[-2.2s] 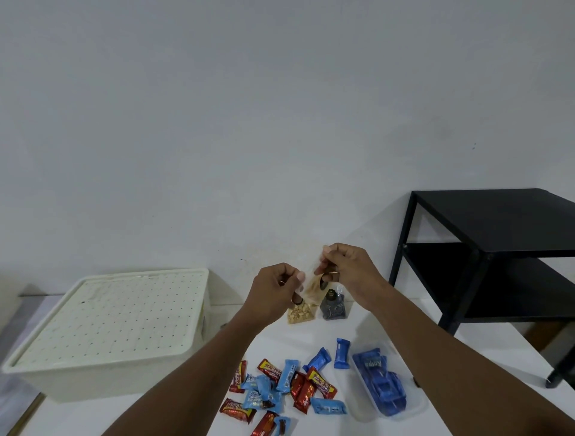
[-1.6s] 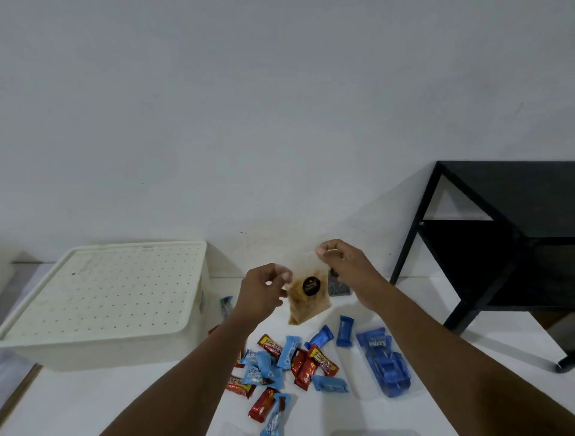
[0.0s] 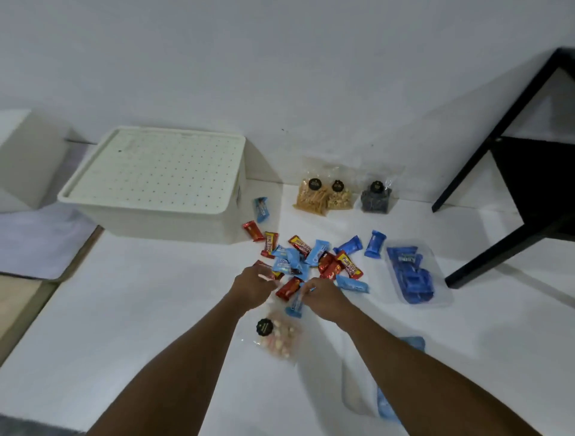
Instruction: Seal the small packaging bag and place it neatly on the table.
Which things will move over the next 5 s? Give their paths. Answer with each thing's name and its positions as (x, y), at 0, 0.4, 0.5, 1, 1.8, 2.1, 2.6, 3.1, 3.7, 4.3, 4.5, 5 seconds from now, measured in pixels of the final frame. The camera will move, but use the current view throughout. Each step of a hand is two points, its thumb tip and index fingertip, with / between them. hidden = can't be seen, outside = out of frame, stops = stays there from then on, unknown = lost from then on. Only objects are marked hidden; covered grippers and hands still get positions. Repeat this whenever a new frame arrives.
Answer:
clear bag of pale pink round snacks: (275, 333) (269, 336) (268, 338) (280, 288) (395, 97) (405, 97) (412, 101) (417, 104) (399, 131) (408, 141) (393, 136) (386, 148)
left hand: (281, 284)/(272, 278) (244, 333)/(229, 321) (240, 327)/(232, 323) (272, 268)/(271, 271) (365, 41)/(362, 58) (386, 34)/(385, 45) (410, 24)/(400, 37) (412, 26)/(396, 47) (413, 57)/(395, 80) (409, 75)/(400, 98) (408, 79)/(395, 104) (401, 105)/(394, 122)
right hand: (303, 296)/(301, 296) (283, 342)/(282, 329) (284, 342)/(282, 330) (298, 269)/(299, 260) (429, 25)/(427, 50) (441, 31)/(434, 53) (438, 24)/(431, 47) (428, 37)/(431, 49) (439, 50)/(432, 65) (433, 60)/(428, 71) (435, 48)/(422, 87) (432, 86)/(417, 105)

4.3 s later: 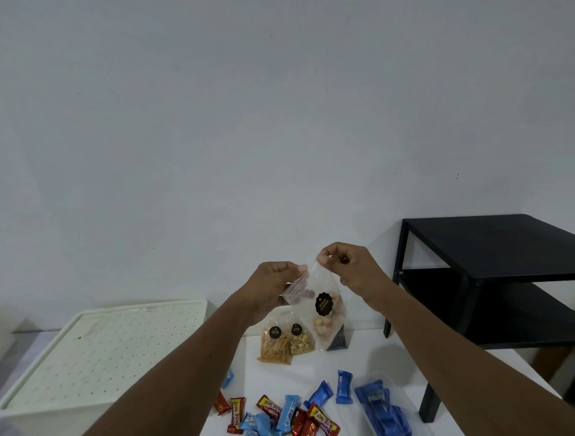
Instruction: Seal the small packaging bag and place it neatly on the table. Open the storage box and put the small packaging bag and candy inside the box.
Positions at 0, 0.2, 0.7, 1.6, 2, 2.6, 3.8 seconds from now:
clear bag of pale pink round snacks: (320, 306) (311, 302) (311, 309) (308, 349) stops
left hand: (307, 266)/(307, 279) (309, 266)/(307, 280) (311, 280)/(310, 291) (300, 345)/(294, 343) (297, 343)/(293, 337) (283, 333)/(271, 321) (51, 432)/(38, 406)
right hand: (319, 256)/(319, 261) (318, 249)/(320, 268) (327, 265)/(321, 278) (321, 322)/(318, 324) (315, 329)/(314, 326) (300, 316)/(297, 310) (133, 407)/(166, 362)

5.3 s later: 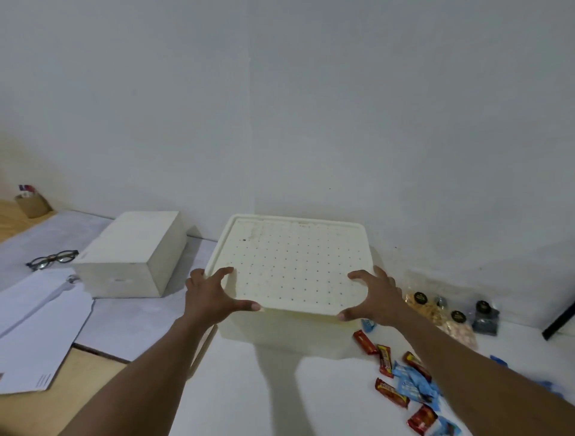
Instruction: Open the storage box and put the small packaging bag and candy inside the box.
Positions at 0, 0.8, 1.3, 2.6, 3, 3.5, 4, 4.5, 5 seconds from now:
clear bag of orange snack sticks: (420, 304) (420, 304) (420, 304) (420, 304) (420, 304) (422, 310) (431, 305) (429, 309) (317, 283)
clear bag of pale pink round snacks: (459, 328) (459, 328) (459, 328) (459, 328) (459, 328) (453, 326) (469, 321) (497, 331) (374, 291)
white perforated box lid: (293, 263) (270, 430) outside (308, 423) stops
left hand: (262, 305)/(231, 267) outside outside (448, 426)/(417, 361) (429, 339)/(415, 310) (425, 326)/(418, 302) (421, 317)/(430, 296) (422, 329)/(431, 298) (307, 302)/(314, 275)
right hand: (336, 319)/(349, 275) outside outside (529, 419)/(523, 383) (481, 342)/(480, 326) (452, 328)/(455, 316) (475, 332)/(471, 315) (506, 337)/(503, 314) (380, 297)/(375, 275)

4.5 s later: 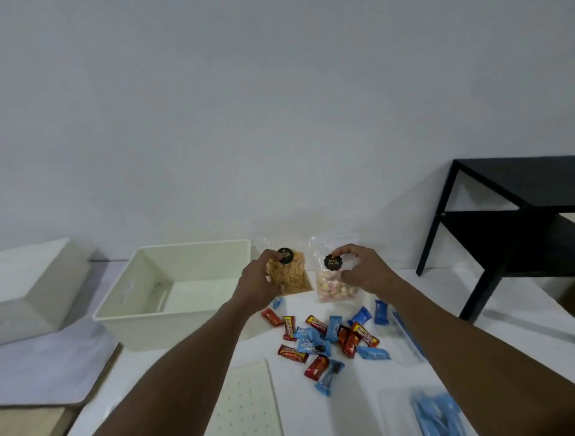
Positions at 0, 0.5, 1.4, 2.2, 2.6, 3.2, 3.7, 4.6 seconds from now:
clear bag of orange snack sticks: (287, 270) (195, 272) (209, 281) stops
clear bag of pale pink round snacks: (333, 273) (243, 266) (230, 275) stops
clear bag of yellow nuts: (337, 273) (337, 273) (337, 273) (337, 273) (337, 273) (341, 274) (274, 246) (164, 282)
clear bag of dark seeds: (372, 270) (372, 270) (372, 270) (372, 270) (369, 271) (369, 274) (309, 241) (187, 280)
left hand: (281, 288)/(282, 260) (186, 291)/(187, 265) (198, 296)/(206, 273) (291, 246)/(292, 239) (339, 279)/(336, 264) (339, 279)/(342, 265) (267, 252)/(273, 235) (151, 282)/(160, 268)
right hand: (339, 276)/(333, 258) (247, 270)/(241, 253) (227, 277)/(230, 264) (319, 250)/(318, 247) (367, 276)/(366, 265) (369, 269)/(369, 260) (306, 237)/(305, 228) (187, 276)/(181, 268)

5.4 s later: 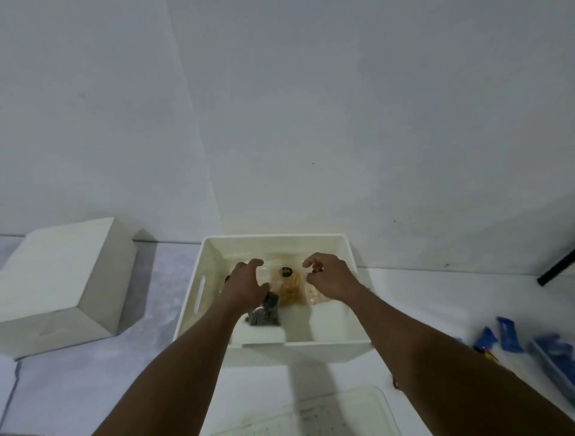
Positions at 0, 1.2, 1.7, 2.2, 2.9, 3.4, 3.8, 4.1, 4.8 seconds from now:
clear tub of light blue candies: hidden outside outside outside (569, 329) (358, 273) (321, 289) (321, 305) (321, 306)
clear tub of dark blue candies: outside outside outside outside (570, 373) (359, 314) (322, 326) hidden hidden
left hand: (269, 284)/(261, 261) outside outside outside/(566, 337) outside/(548, 303) (361, 292)/(339, 247) (318, 306)/(308, 270) (318, 324)/(308, 290) (321, 321)/(311, 294)
right hand: (309, 277)/(303, 269) outside outside outside outside (376, 273)/(371, 246) (330, 294)/(331, 271) (324, 312)/(331, 290) (318, 317)/(331, 295)

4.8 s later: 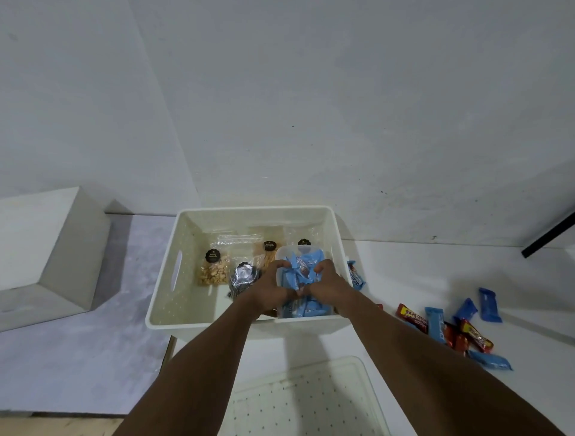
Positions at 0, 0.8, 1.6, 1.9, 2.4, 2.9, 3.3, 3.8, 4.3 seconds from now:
clear tub of light blue candies: (303, 280) (313, 281) (317, 278) stops
handful of blue wrapped candies: (413, 340) (413, 340) (413, 340) (413, 340) (418, 342) (412, 342) (435, 324) (332, 252) (220, 291)
handful of red and blue wrapped candies: (456, 330) (456, 330) (456, 330) (456, 330) (456, 329) (452, 328) (465, 306) (403, 234) (248, 291)
left hand: (302, 296)/(293, 268) (300, 306)/(304, 273) (385, 273)/(385, 256) (439, 352)/(423, 320) (441, 354)/(417, 328) (415, 364)/(409, 335) (432, 334)/(424, 307) (325, 258)/(324, 248) (217, 293)/(220, 277)
right hand: (298, 292)/(313, 269) (318, 285)/(324, 268) (425, 291)/(426, 279) (450, 355)/(445, 315) (443, 347)/(437, 325) (446, 342)/(439, 322) (455, 322)/(449, 301) (385, 251)/(382, 230) (240, 294)/(230, 271)

